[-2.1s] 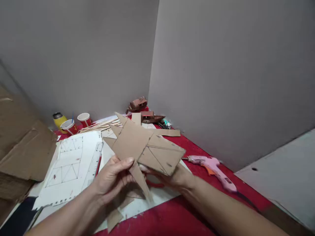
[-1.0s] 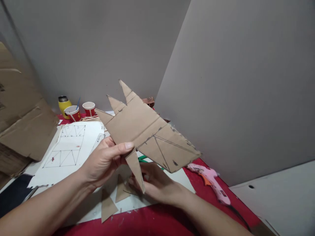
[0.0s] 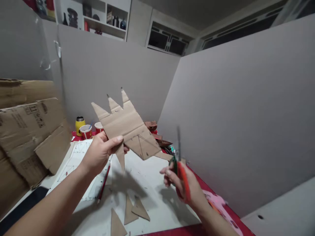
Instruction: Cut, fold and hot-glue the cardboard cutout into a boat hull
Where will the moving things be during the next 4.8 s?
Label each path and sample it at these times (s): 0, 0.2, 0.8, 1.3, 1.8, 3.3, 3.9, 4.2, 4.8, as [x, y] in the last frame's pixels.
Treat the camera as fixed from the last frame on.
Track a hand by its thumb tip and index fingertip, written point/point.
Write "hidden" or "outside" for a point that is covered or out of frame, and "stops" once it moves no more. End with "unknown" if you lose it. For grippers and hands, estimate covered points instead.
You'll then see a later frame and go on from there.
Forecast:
spiked cardboard cutout: [123, 125] [139, 139] [154, 136] [164, 133] [140, 132] [122, 123] [123, 124] stops
orange and green scissors: [179, 164] [184, 153] [198, 161] [204, 161] [190, 166] [152, 181] stops
left hand: [125, 137]/[125, 135] [137, 153]/[137, 151] [155, 171]/[152, 172] [151, 188]/[155, 166] [151, 163]/[145, 156] [140, 150]/[138, 153] [140, 150]/[139, 154] [140, 150]/[139, 155] [139, 151]/[139, 157]
right hand: [166, 169]/[168, 171] [171, 162]/[166, 163] [169, 163]/[176, 164] [174, 160]/[181, 163] [165, 167]/[170, 169] [150, 195]/[140, 188] [149, 196]/[144, 193] [149, 195]/[144, 192] [150, 193]/[148, 196]

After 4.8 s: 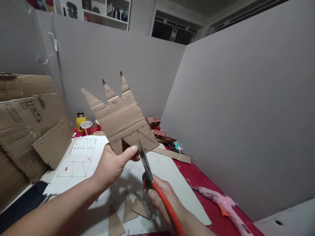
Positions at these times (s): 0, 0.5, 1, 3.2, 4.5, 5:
spiked cardboard cutout: [121, 119] [122, 118] [119, 123] [119, 127] [100, 111] [130, 134]
orange and green scissors: [151, 180] [151, 182] [149, 182] [152, 185] [147, 188] [188, 165]
left hand: [137, 146]/[137, 153] [138, 146]/[138, 154] [135, 143]/[133, 146] [134, 144]/[129, 143] [116, 126]/[110, 120] [134, 152]/[131, 146]
right hand: [148, 191]/[147, 194] [147, 192]/[148, 198] [144, 192]/[145, 196] [146, 193]/[150, 204] [145, 206]/[148, 200] [164, 175]/[159, 169]

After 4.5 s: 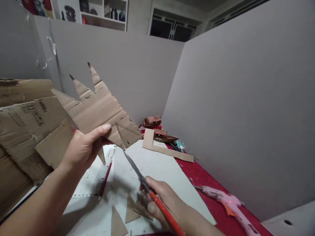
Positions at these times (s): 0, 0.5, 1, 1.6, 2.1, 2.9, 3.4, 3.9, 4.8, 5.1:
spiked cardboard cutout: [97, 113] [129, 134] [157, 130] [123, 107] [118, 109] [123, 111] [123, 112] [124, 112] [124, 115] [127, 118]
orange and green scissors: [148, 188] [187, 164] [194, 161] [162, 166] [150, 178] [151, 178] [151, 177] [153, 179] stops
left hand: [113, 127]/[108, 121] [133, 152]/[130, 146] [144, 178]/[149, 153] [135, 145]/[129, 145] [134, 143]/[128, 142] [137, 145]/[134, 141] [137, 145]/[133, 143] [138, 147]/[135, 142] [135, 145]/[134, 146] [137, 147]/[136, 148]
right hand: [145, 206]/[149, 200] [163, 175]/[159, 169] [165, 164]/[162, 169] [156, 171]/[151, 173] [148, 190]/[143, 188] [150, 189]/[143, 188] [151, 188]/[149, 193] [151, 185]/[153, 195] [147, 188]/[152, 198] [148, 186]/[153, 198]

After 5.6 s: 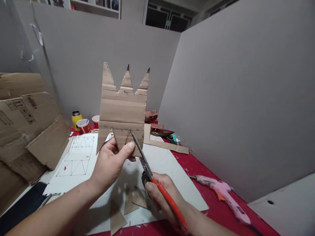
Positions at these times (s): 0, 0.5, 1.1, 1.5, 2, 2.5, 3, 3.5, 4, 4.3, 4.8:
spiked cardboard cutout: [123, 111] [123, 117] [122, 115] [124, 120] [125, 118] [127, 117] [123, 122] [124, 122] [125, 122] [108, 113] [95, 107]
orange and green scissors: [149, 176] [149, 176] [150, 179] [149, 178] [151, 177] [151, 170] [150, 171] [152, 172] [150, 172] [149, 168] [153, 169]
left hand: [134, 141]/[132, 142] [133, 142]/[132, 139] [133, 141]/[132, 145] [133, 145]/[133, 145] [136, 146]/[136, 146] [122, 141]/[126, 131] [126, 141]/[125, 132] [127, 142]/[128, 133] [126, 140]/[126, 132] [116, 127]/[112, 122] [109, 121]/[103, 124]
right hand: [145, 182]/[153, 192] [145, 183]/[149, 191] [145, 187]/[152, 195] [146, 186]/[148, 196] [148, 182]/[151, 195] [149, 174]/[157, 189] [150, 176]/[153, 191] [149, 177]/[156, 192] [149, 177]/[151, 191] [149, 173]/[151, 186] [146, 176]/[161, 184]

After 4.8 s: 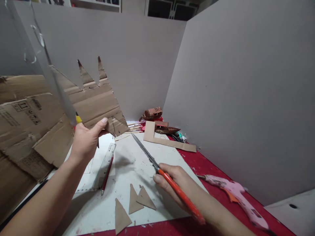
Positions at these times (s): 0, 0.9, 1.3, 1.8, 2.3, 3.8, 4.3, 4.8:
spiked cardboard cutout: [96, 106] [114, 114] [112, 112] [115, 118] [117, 121] [114, 123] [114, 125] [112, 125]
orange and green scissors: [157, 168] [154, 171] [152, 171] [152, 170] [153, 172] [156, 176] [154, 176] [158, 176]
left hand: [111, 120]/[105, 123] [124, 130]/[120, 123] [124, 130]/[119, 126] [131, 135]/[125, 133] [133, 138]/[130, 143] [126, 133]/[122, 133] [128, 136]/[123, 133] [124, 136]/[123, 134]
right hand: [150, 176]/[166, 185] [156, 176]/[157, 199] [154, 175]/[153, 196] [154, 175]/[153, 193] [152, 180]/[157, 193] [153, 190]/[165, 194] [149, 186]/[159, 192] [149, 189]/[166, 192]

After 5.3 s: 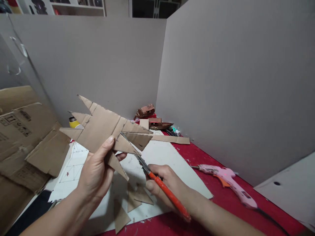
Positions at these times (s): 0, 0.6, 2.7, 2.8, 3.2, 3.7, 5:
spiked cardboard cutout: [101, 130] [101, 128] [101, 124] [96, 123] [95, 122] [97, 121] [104, 123]
orange and green scissors: [148, 172] [150, 171] [156, 174] [156, 174] [159, 179] [155, 173] [149, 173]
left hand: [115, 138]/[113, 136] [115, 137]/[109, 131] [106, 142]/[97, 131] [105, 138]/[98, 129] [99, 132]/[93, 136] [104, 131]/[100, 129] [110, 134]/[105, 135]
right hand: [142, 183]/[156, 187] [143, 186]/[160, 186] [157, 181]/[177, 193] [157, 184]/[176, 193] [164, 188]/[176, 202] [153, 182]/[172, 190] [150, 181]/[152, 193]

